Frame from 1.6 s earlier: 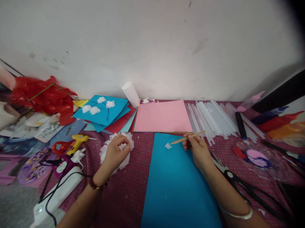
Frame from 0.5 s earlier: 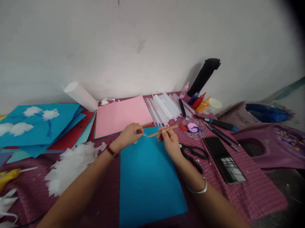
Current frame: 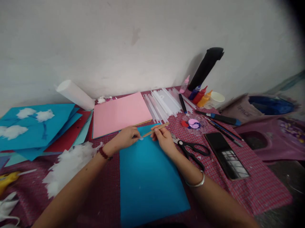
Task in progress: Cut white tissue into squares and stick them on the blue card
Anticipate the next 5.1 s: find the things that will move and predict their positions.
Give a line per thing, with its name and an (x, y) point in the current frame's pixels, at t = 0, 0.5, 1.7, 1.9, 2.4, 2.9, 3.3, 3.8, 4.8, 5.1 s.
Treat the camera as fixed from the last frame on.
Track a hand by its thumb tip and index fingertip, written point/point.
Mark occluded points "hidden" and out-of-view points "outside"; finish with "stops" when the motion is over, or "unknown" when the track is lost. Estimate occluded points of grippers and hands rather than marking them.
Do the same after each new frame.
pointed wooden stick: (155, 130) (153, 131) (153, 132) (151, 134) (148, 134) (152, 132) (151, 132) (151, 132) (145, 141) (146, 142)
white tissue square: (142, 138) (140, 141) (132, 140) (133, 140) (133, 140) (132, 141) (132, 141) (132, 141) hidden hidden
white tissue square: hidden hidden hidden hidden hidden hidden (97, 147) (97, 146) (138, 150) (138, 151)
left hand: (140, 138)/(142, 141) (139, 140)/(141, 143) (127, 144)/(133, 138) (124, 143)/(132, 138) (126, 144)/(132, 141) (123, 138)/(127, 134) (95, 144)/(101, 139) (100, 148)/(97, 151) (140, 153)/(136, 144) (138, 146)/(135, 149)
right hand: (155, 128)/(152, 130) (152, 130)/(149, 131) (153, 129)/(150, 132) (150, 132)/(148, 134) (147, 133)/(144, 134) (151, 130)/(149, 132) (150, 131)/(148, 133) (150, 131)/(148, 133) (142, 148)/(146, 147) (143, 148)/(146, 147)

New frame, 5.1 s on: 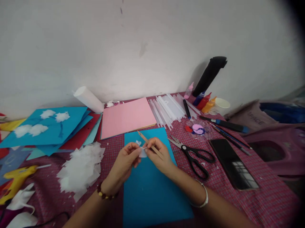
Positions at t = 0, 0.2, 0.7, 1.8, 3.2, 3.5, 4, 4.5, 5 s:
pointed wooden stick: (150, 144) (151, 142) (164, 133) (158, 138) (166, 135) (160, 138) (156, 139) stops
white tissue square: (142, 152) (144, 150) (147, 130) (145, 143) (145, 141) (143, 142) (142, 142) (139, 144) (139, 144)
left hand: (142, 148)/(139, 151) (138, 154)/(140, 145) (144, 132)/(143, 134) (143, 142)/(143, 144) (142, 139)/(143, 141) (140, 142)/(142, 145) (140, 143)/(141, 145) (129, 159)/(132, 154) (130, 163)/(133, 160)
right hand: (146, 150)/(150, 149) (147, 147)/(151, 145) (162, 133)/(159, 131) (155, 135)/(153, 139) (165, 131)/(162, 135) (158, 134)/(155, 138) (154, 136)/(153, 140) (152, 137)/(150, 141) (156, 135)/(153, 140)

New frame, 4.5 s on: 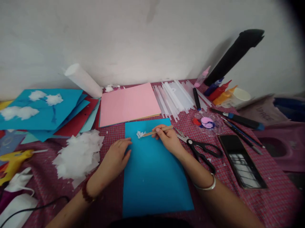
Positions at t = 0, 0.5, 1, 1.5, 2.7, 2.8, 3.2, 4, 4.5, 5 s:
pointed wooden stick: (158, 132) (160, 133) (158, 131) (165, 129) (156, 134) (156, 134) (156, 133) (146, 132) (140, 130) (143, 127)
white tissue square: hidden hidden hidden hidden (131, 132) (134, 133) (135, 133) (137, 134) stops
left hand: (130, 150)/(133, 145) (130, 153)/(133, 150) (130, 153)/(134, 150) (104, 156)/(107, 157) (129, 133)/(129, 137) (130, 135)/(131, 138) (133, 137)/(134, 141) (135, 139)/(139, 139) stops
right hand: (156, 128)/(153, 132) (160, 127)/(157, 132) (157, 127)/(154, 131) (165, 125)/(161, 128) (154, 133)/(151, 135) (155, 133)/(151, 134) (155, 132)/(152, 133) (147, 129)/(144, 134) (137, 128)/(139, 133) (140, 125)/(140, 131)

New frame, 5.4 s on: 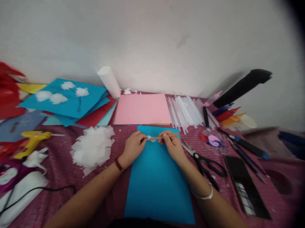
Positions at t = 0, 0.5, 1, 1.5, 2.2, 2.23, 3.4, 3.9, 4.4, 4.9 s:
pointed wooden stick: (164, 137) (164, 135) (164, 135) (165, 135) (165, 134) (165, 134) (153, 140) (159, 138) stops
white tissue square: hidden hidden hidden (122, 134) (143, 138) (143, 138) (144, 141) stops
left hand: (144, 139)/(146, 140) (110, 136)/(113, 132) (105, 133)/(110, 130) (121, 134)/(122, 135) (141, 142)/(143, 144) (141, 142)/(143, 144) (139, 139)/(141, 137) (140, 141)/(142, 141) (143, 138)/(144, 140) (137, 140)/(142, 141)
right hand: (162, 132)/(157, 136) (163, 132)/(159, 135) (164, 131)/(160, 134) (165, 131)/(160, 134) (165, 130)/(160, 134) (165, 130)/(160, 134) (152, 139)/(149, 140) (157, 135)/(153, 140) (159, 136)/(154, 139) (156, 136)/(152, 138)

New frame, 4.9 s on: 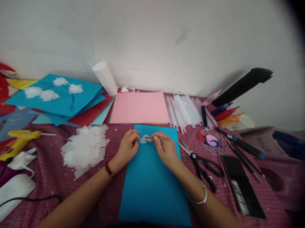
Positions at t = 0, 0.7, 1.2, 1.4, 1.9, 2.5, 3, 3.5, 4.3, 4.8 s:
pointed wooden stick: (156, 139) (151, 143) (149, 145) (149, 145) (152, 142) (163, 137) (162, 137) (161, 136) (167, 134) (173, 132)
left hand: (135, 141)/(140, 142) (134, 140)/(139, 136) (134, 139)/(138, 138) (134, 139)/(138, 138) (142, 139)/(142, 140) (144, 145)/(145, 144) (140, 141)/(144, 139) (141, 144)/(144, 142) (132, 140)/(138, 129) (125, 151)/(127, 154)
right hand: (155, 137)/(150, 139) (148, 141)/(146, 144) (145, 144)/(145, 147) (146, 143)/(145, 147) (148, 141)/(147, 145) (159, 134)/(155, 139) (160, 134)/(155, 138) (161, 132)/(157, 135) (168, 129)/(163, 133) (175, 128)/(171, 131)

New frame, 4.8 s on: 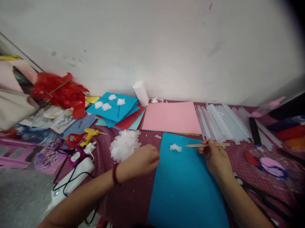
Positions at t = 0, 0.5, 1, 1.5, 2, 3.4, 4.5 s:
pointed wooden stick: (207, 145) (205, 145) (205, 145) (198, 148) (200, 147) (202, 152) (195, 155)
white tissue square: hidden (139, 132) (147, 135) (176, 143) (179, 155) (178, 151) (178, 148)
left hand: (156, 155)/(157, 158) (138, 132)/(135, 136) (146, 138)/(143, 139) (173, 143)/(173, 144) (174, 153)/(178, 151) (178, 147)/(178, 150) (172, 138)/(173, 137)
right hand: (209, 140)/(204, 143) (207, 140)/(201, 143) (208, 141)/(202, 144) (199, 144)/(195, 147) (199, 142)/(196, 146) (200, 149)/(195, 152) (189, 151)/(184, 154)

